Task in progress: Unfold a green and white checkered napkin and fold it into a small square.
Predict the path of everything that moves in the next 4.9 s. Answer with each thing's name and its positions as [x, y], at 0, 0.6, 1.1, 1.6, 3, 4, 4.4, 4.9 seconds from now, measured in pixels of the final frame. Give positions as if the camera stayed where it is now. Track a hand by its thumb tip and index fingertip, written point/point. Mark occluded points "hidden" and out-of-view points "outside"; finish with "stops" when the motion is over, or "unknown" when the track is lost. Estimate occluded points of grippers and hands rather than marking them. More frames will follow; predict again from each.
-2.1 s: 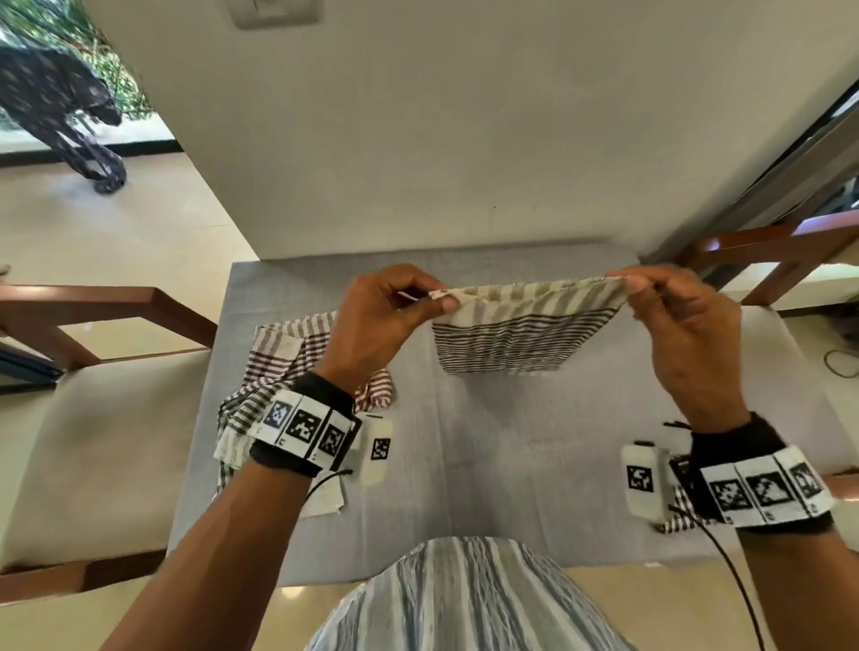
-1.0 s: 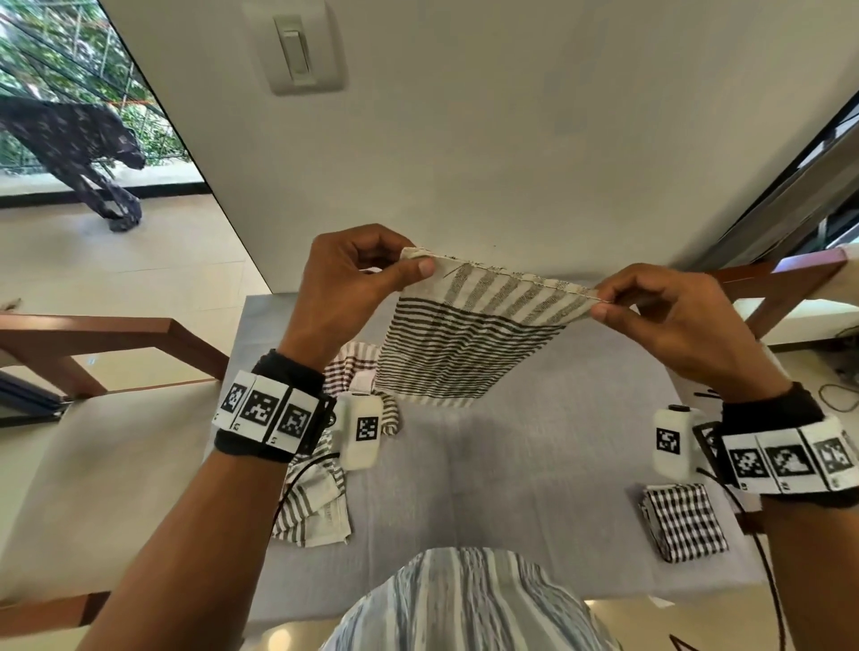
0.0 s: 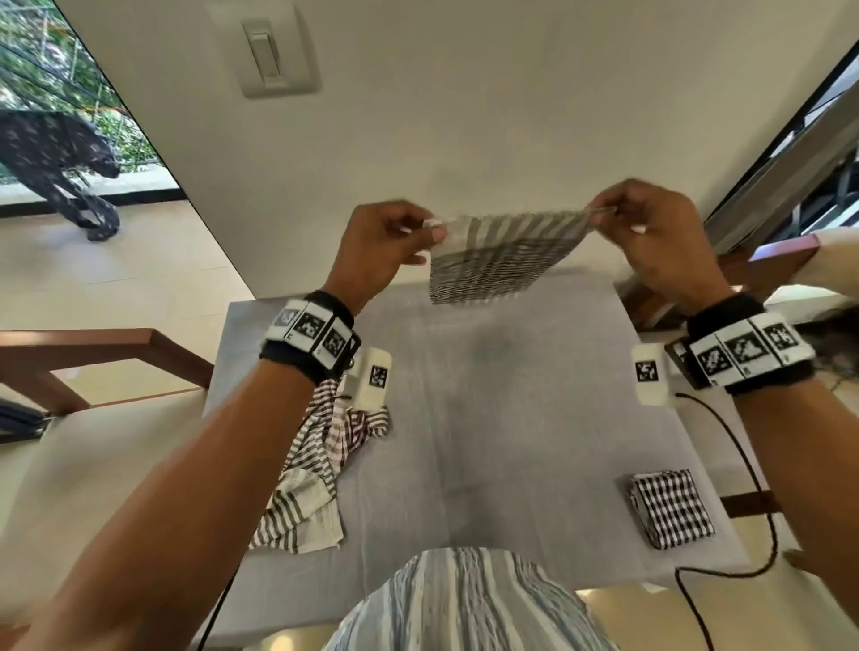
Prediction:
green and white checkered napkin: [497, 260] [463, 432] [461, 444] [461, 417] [460, 414] stops
left hand: [440, 230]/[435, 227] [427, 491]/[425, 490] [420, 483]/[420, 483] [417, 379]/[413, 382] [436, 391]/[425, 372] [483, 428]/[484, 398] [486, 433]/[486, 401] [489, 426]/[482, 391]
right hand: [596, 215]/[592, 211] [534, 484]/[529, 485] [521, 478]/[515, 477] [504, 376]/[501, 376] [495, 380]/[499, 367] [492, 430]/[493, 423] [495, 424]/[496, 429] [497, 394]/[499, 398]

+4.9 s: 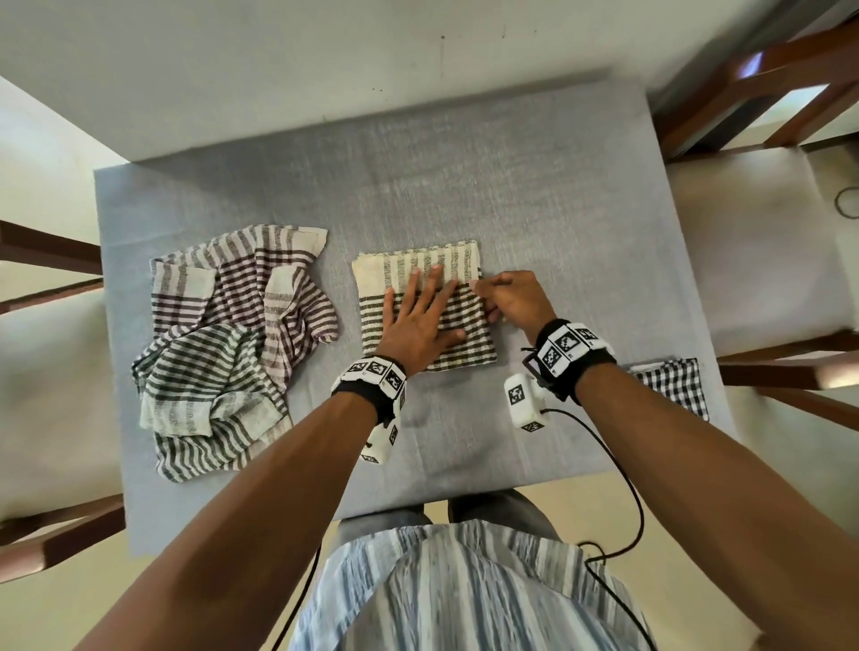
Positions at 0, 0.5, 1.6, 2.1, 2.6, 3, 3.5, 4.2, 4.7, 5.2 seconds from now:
green and white checkered napkin: [424, 305] [436, 319] [422, 308] stops
left hand: [460, 324]/[453, 278] [465, 265]/[473, 258] [472, 342]/[474, 304] [422, 344]/[406, 306] [414, 345]/[379, 304] [417, 352]/[384, 316] [416, 353]/[373, 317] [418, 354]/[370, 316] [418, 356]/[371, 314] [396, 367]/[385, 329]
right hand: [470, 284]/[473, 288] [469, 300]/[477, 301] [484, 361]/[498, 333] [440, 345]/[438, 305] [441, 346]/[455, 299] [408, 328]/[398, 288] [386, 321]/[370, 281] [414, 324]/[398, 285] [459, 353]/[441, 315] [421, 365]/[404, 329]

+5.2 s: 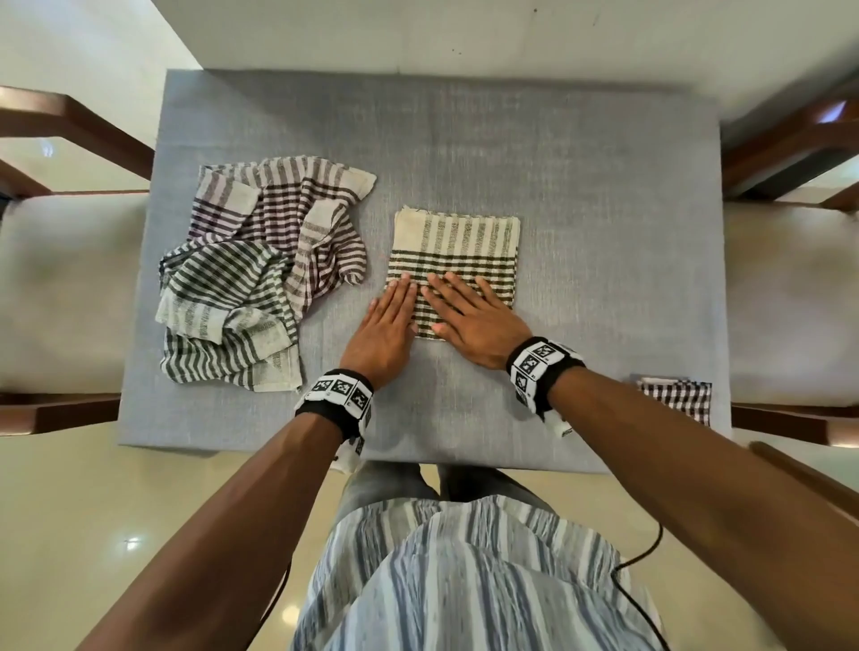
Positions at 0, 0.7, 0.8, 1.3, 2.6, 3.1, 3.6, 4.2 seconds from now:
left hand: [413, 323]/[410, 284] [406, 339]/[412, 311] [406, 341]/[413, 316] [412, 350]/[418, 310] [416, 249]/[405, 236] [418, 255]/[400, 228] [449, 281]/[443, 242] [456, 285]/[441, 238]
right hand: [437, 327]/[429, 288] [470, 353]/[464, 327] [473, 350]/[469, 328] [474, 339]/[475, 333] [498, 254]/[502, 252] [505, 249]/[517, 237] [458, 291]/[465, 251] [476, 283]/[498, 245]

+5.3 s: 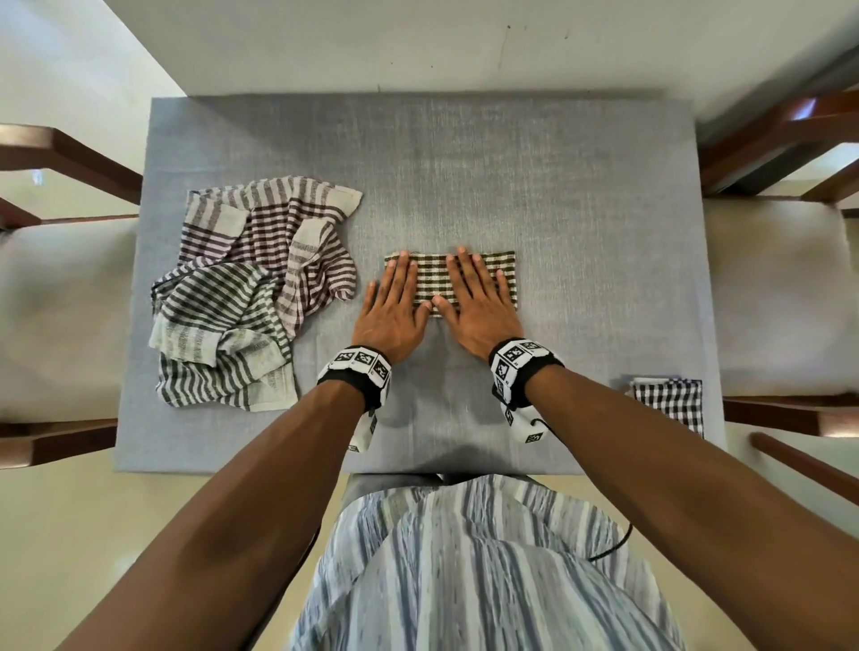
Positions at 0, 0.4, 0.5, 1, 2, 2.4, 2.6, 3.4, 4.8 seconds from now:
green and white checkered napkin: [443, 282] [443, 282] [443, 282] [443, 282] [445, 285] [437, 274] [462, 236] [423, 325] [438, 311]
left hand: [426, 304]/[412, 264] [428, 303]/[409, 260] [428, 302]/[405, 257] [425, 296]/[394, 244] [373, 324]/[351, 270] [365, 326]/[339, 269] [360, 312]/[331, 253] [373, 365]/[402, 326] [410, 320]/[407, 308]
right hand: [440, 299]/[453, 259] [476, 289]/[506, 251] [478, 287]/[510, 248] [488, 286]/[519, 246] [488, 285]/[502, 269] [486, 259]/[509, 228] [494, 200]/[520, 154] [411, 379]/[396, 358] [436, 286]/[444, 284]

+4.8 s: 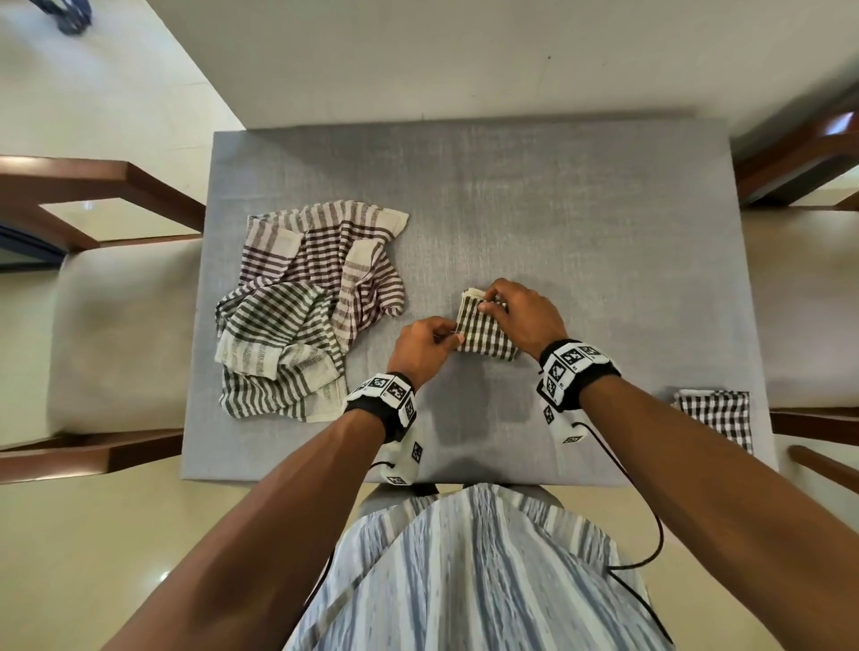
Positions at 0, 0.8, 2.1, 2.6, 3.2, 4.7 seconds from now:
green and white checkered napkin: [486, 326] [490, 324] [491, 323] [491, 323] [491, 323] [672, 190]
left hand: [458, 334]/[454, 323] [471, 329]/[475, 295] [476, 340]/[478, 298] [481, 336]/[482, 296] [462, 334]/[450, 285] [628, 198]/[640, 176]
right hand: [483, 302]/[489, 299] [510, 322]/[512, 293] [517, 316]/[530, 280] [490, 339]/[505, 300] [517, 357]/[545, 321] [630, 241]/[661, 200]

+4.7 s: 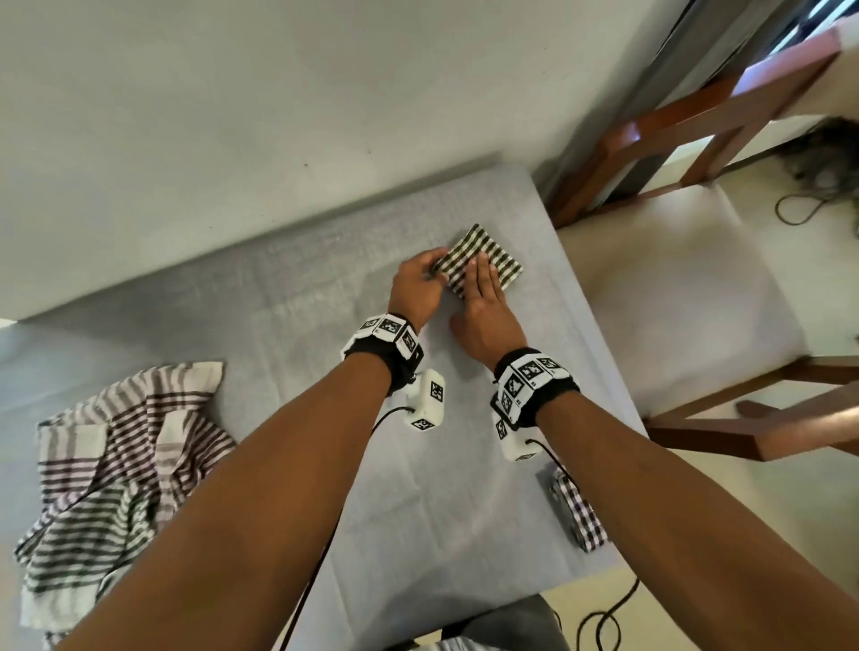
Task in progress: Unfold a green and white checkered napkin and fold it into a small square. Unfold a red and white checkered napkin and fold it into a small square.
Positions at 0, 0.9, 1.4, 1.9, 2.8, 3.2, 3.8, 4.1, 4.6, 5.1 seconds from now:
green and white checkered napkin: [478, 260] [482, 229] stops
red and white checkered napkin: [138, 436] [138, 436] [138, 436] [138, 436] [138, 436] [138, 436] [149, 454] [165, 446] [189, 428] [138, 460]
dark green and white checkered napkin: [78, 544] [78, 544] [78, 544] [78, 544] [78, 544] [78, 544] [72, 599] [113, 569] [73, 593] [23, 619]
left hand: [441, 277]/[447, 250] [463, 250]/[454, 212] [472, 257]/[450, 208] [440, 294]/[410, 249] [185, 500]/[177, 469] [169, 569]/[138, 525] [128, 597]/[84, 561] [123, 595]/[70, 567] [77, 603]/[24, 572] [179, 533]/[129, 491]
right hand: [461, 318]/[477, 267] [490, 259]/[511, 220] [489, 257]/[516, 220] [489, 276]/[516, 229] [261, 513]/[259, 454] [190, 556]/[176, 497] [185, 524]/[173, 507] [200, 480]/[186, 464] [2, 459]/outside outside

